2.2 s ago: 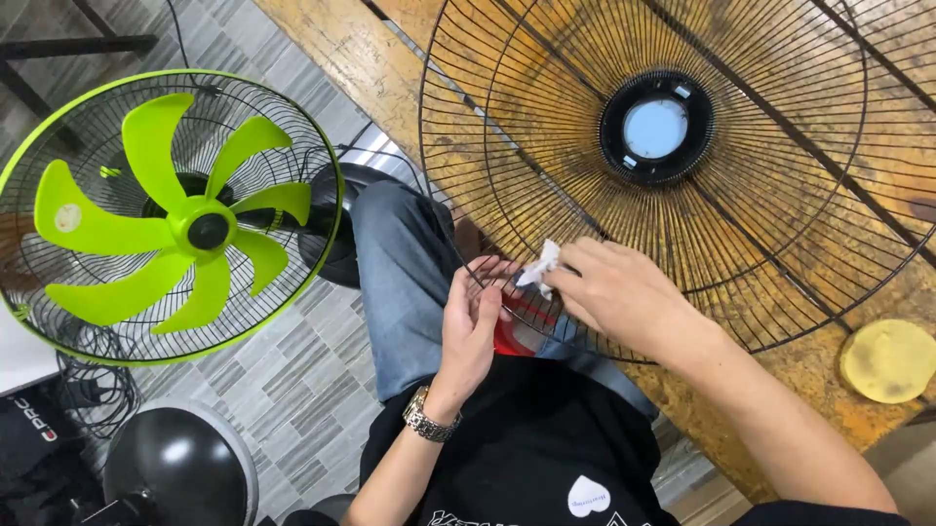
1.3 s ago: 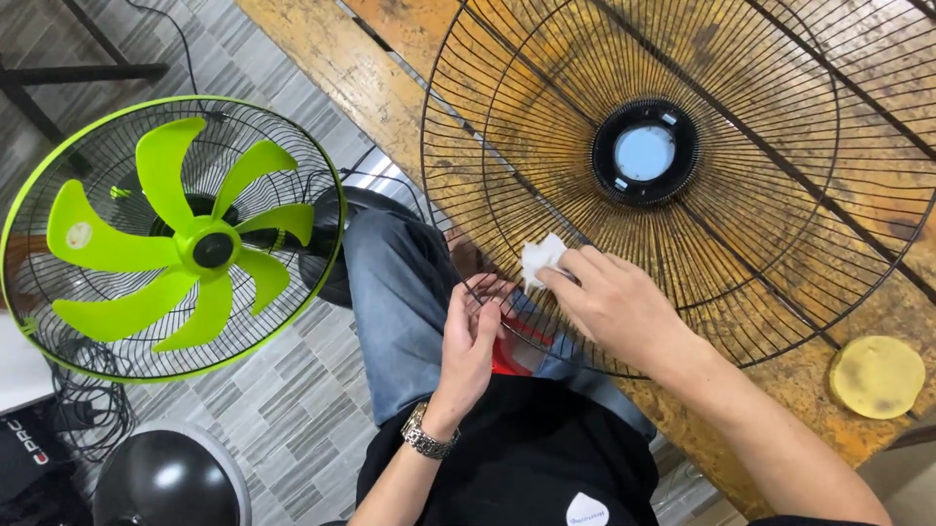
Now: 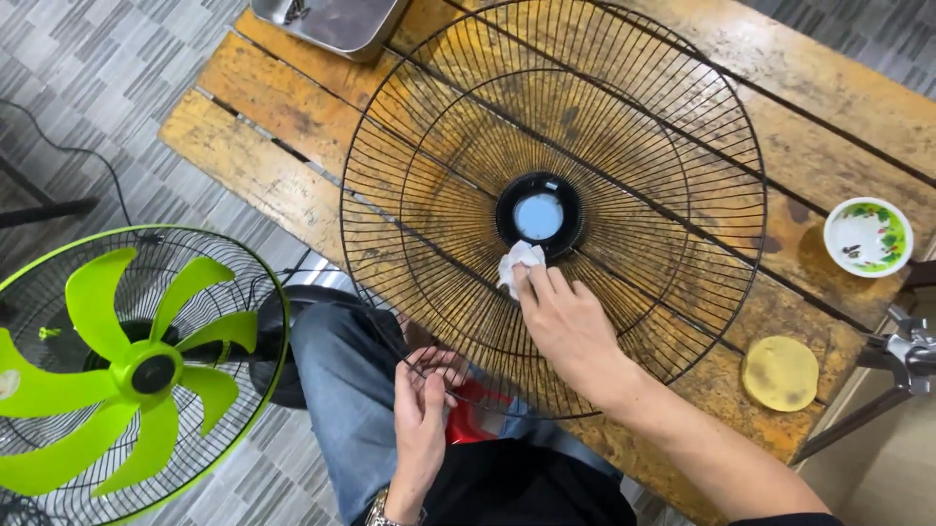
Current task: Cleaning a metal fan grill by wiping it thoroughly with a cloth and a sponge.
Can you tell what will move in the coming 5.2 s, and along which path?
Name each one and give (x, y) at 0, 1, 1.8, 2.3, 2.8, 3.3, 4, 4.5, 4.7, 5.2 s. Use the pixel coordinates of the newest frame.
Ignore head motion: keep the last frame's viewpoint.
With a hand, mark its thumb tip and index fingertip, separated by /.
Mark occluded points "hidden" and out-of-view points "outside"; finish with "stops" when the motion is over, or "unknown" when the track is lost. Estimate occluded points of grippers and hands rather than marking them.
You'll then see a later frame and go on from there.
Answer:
black wire fan grill: (540, 215) (539, 216) (518, 219) (520, 219) (557, 217) (523, 210) (532, 206) (530, 213) (534, 214) (522, 217)
crumpled white cloth: (519, 266) (484, 329) (474, 323) (468, 338) (478, 368) (488, 365) (492, 359) (483, 359) (487, 366) (521, 370)
left hand: (437, 376)/(433, 350) (435, 376)/(432, 352) (420, 384)/(416, 361) (425, 384)/(418, 359) (422, 342)/(422, 322) (428, 286)/(430, 280) (472, 269)/(464, 263) (453, 385)/(447, 365) (459, 376)/(446, 359) (440, 374)/(437, 371)
right hand: (547, 310)/(527, 260) (509, 349)/(486, 323) (511, 337)/(481, 312) (480, 364)/(473, 350) (498, 399)/(485, 381) (496, 405)/(494, 360) (482, 386)/(500, 358) (499, 400)/(494, 362) (501, 398)/(500, 367) (525, 377)/(515, 362)

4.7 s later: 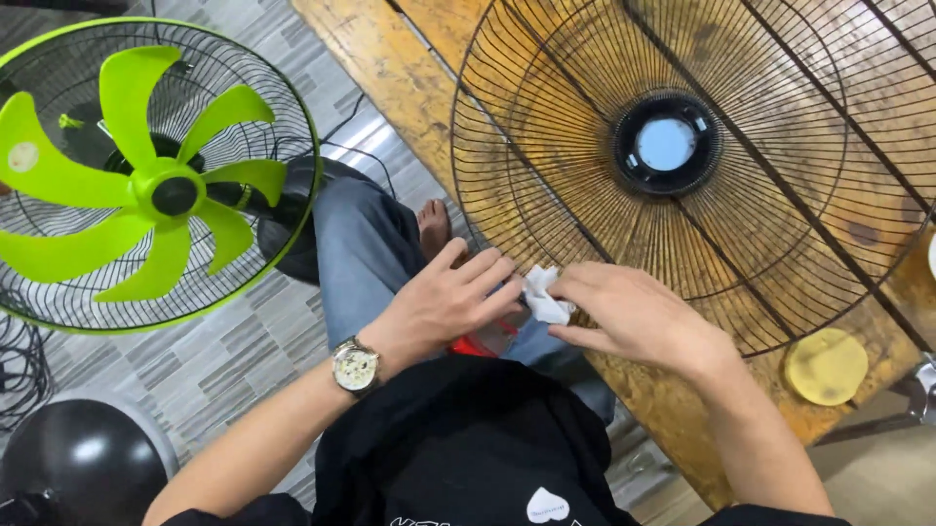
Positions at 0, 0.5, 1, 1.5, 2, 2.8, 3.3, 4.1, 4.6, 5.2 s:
crumpled white cloth: (546, 295) (580, 308) (569, 288) (571, 283) (572, 289) (572, 289) (572, 292) (562, 293) (557, 296) (557, 300)
left hand: (527, 295)/(517, 274) (516, 286)/(505, 284) (532, 296)/(517, 284) (566, 325)/(555, 292) (553, 143)/(551, 132) (552, 145)/(550, 132) (555, 151)/(550, 132) (546, 154)/(540, 140) (537, 154)/(528, 142) (532, 152)/(521, 146)
right hand: (554, 330)/(556, 300) (584, 316)/(574, 299) (605, 306)/(573, 276) (606, 299)/(572, 272) (612, 307)/(568, 272) (609, 306)/(569, 267) (610, 306)/(571, 272) (610, 322)/(566, 275) (596, 314)/(559, 283) (585, 313)/(567, 288)

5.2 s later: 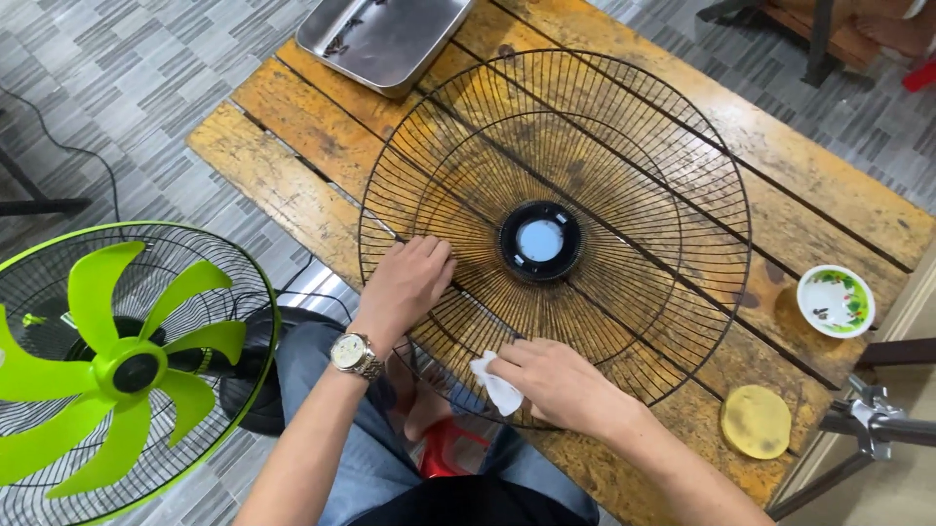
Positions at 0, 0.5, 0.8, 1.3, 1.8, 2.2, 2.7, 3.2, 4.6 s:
crumpled white cloth: (496, 383) (495, 383) (503, 394) (498, 372) (502, 397) (498, 372) (507, 391) (500, 385) (520, 387)
left hand: (451, 261)/(441, 258) (453, 262)/(443, 256) (454, 263)/(443, 259) (456, 262)/(441, 257) (455, 263)/(442, 259) (455, 262)/(442, 259) (454, 262)/(443, 258) (455, 260)/(444, 255) (458, 310)/(453, 302)
right hand: (523, 391)/(501, 370) (526, 386)/(493, 363) (499, 407)/(518, 383) (532, 379)/(491, 354) (516, 402)/(511, 375) (532, 380)/(494, 354) (528, 390)/(508, 365) (540, 379)/(496, 361) (555, 386)/(510, 373)

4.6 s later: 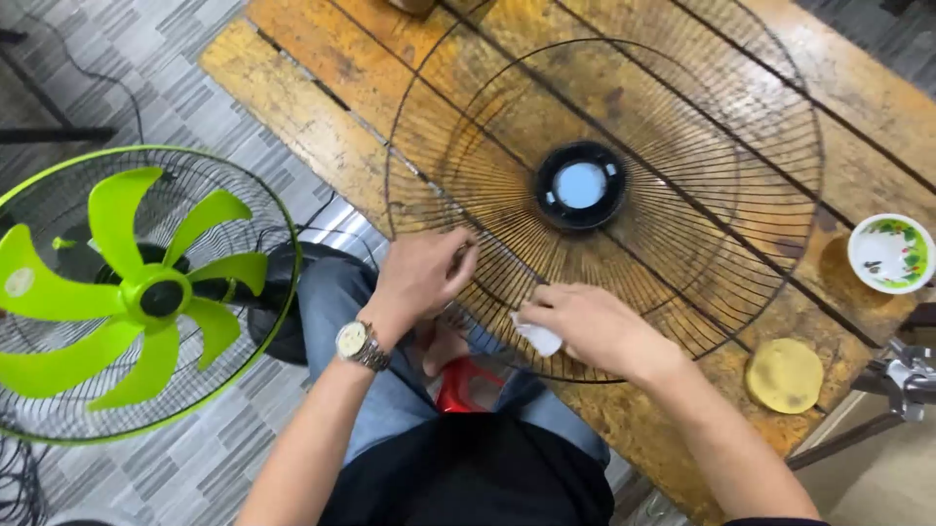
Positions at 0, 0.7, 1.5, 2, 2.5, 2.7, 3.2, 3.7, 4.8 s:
black wire fan grill: (581, 186) (574, 177) (571, 175) (569, 175) (559, 176) (553, 180) (551, 164) (559, 165) (572, 158)
crumpled white cloth: (537, 335) (528, 353) (537, 330) (533, 347) (527, 349) (529, 359) (523, 343) (539, 279) (524, 313)
left hand: (474, 254)/(469, 245) (471, 258)/(464, 249) (468, 255)/(465, 252) (466, 255)/(462, 253) (466, 260)/(459, 258) (482, 289)/(471, 280) (488, 275)/(472, 277) (480, 231)/(474, 236) (479, 237)/(472, 241)
right hand: (573, 334)/(527, 320) (519, 368)/(509, 347) (567, 324)/(525, 313) (533, 347)/(513, 334) (521, 379)/(507, 343) (521, 376)/(507, 349) (511, 348)/(508, 330) (565, 293)/(542, 268) (536, 316)/(522, 298)

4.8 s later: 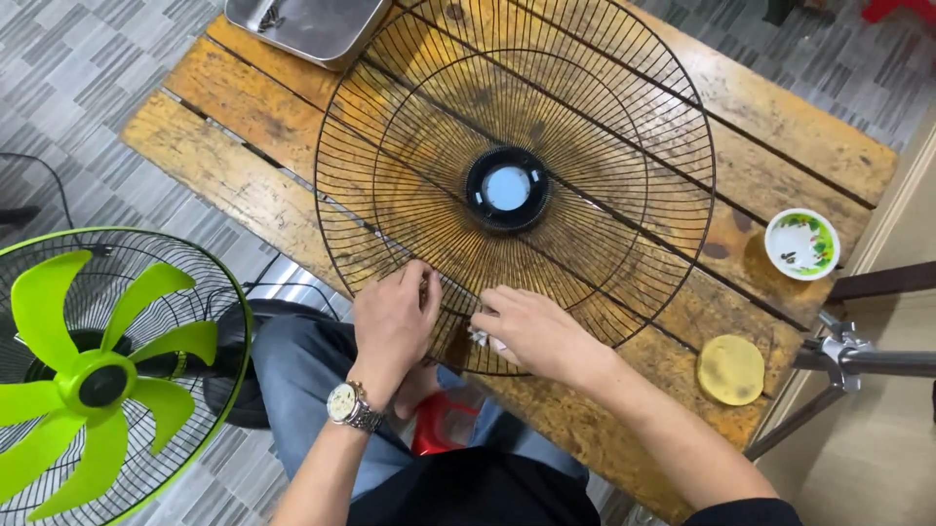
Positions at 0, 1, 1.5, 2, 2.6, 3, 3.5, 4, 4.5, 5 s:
black wire fan grill: (507, 188) (503, 188) (501, 185) (498, 185) (488, 186) stops
crumpled white cloth: (487, 339) (472, 313) (449, 295) (478, 239) (472, 240) (470, 242) (471, 240) (469, 248) (468, 184) (458, 210)
right hand: (499, 340)/(483, 325) (493, 313)/(473, 312) (473, 302)/(455, 305) (527, 259)/(493, 239) (501, 249)/(486, 246) (499, 255)/(483, 248) (498, 252)/(486, 247) (487, 266)/(487, 258) (490, 196)/(474, 178) (473, 219)/(472, 217)

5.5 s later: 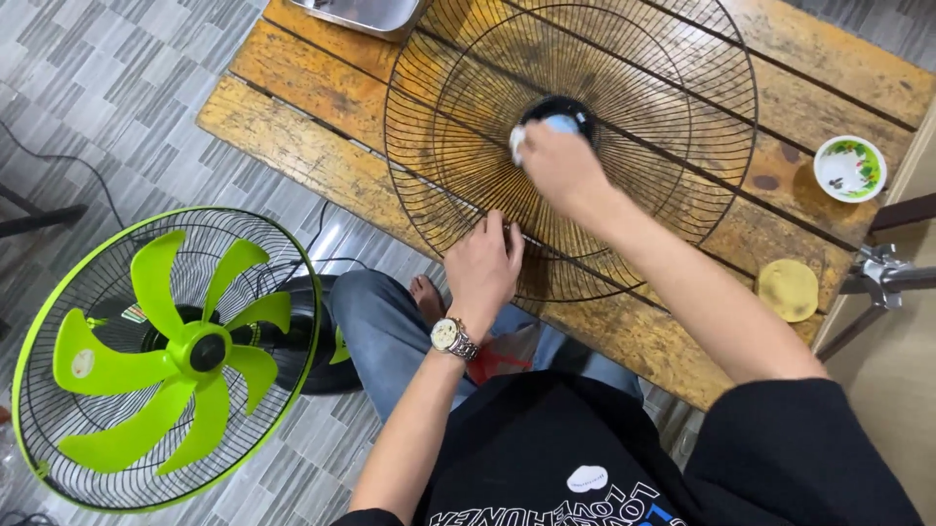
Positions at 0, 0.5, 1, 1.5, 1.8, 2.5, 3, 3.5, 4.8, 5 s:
crumpled white cloth: (518, 143) (585, 102) (589, 122) (605, 159) (587, 99) (568, 98) (590, 107) (561, 134) (579, 125) (587, 86)
right hand: (529, 150)/(529, 149) (599, 99)/(592, 93) (612, 125)/(597, 116) (635, 161)/(627, 166) (602, 94)/(583, 84) (592, 102)/(592, 95) (609, 116)/(608, 108) (577, 150)/(580, 142) (600, 125)/(597, 124) (583, 114)/(584, 69)

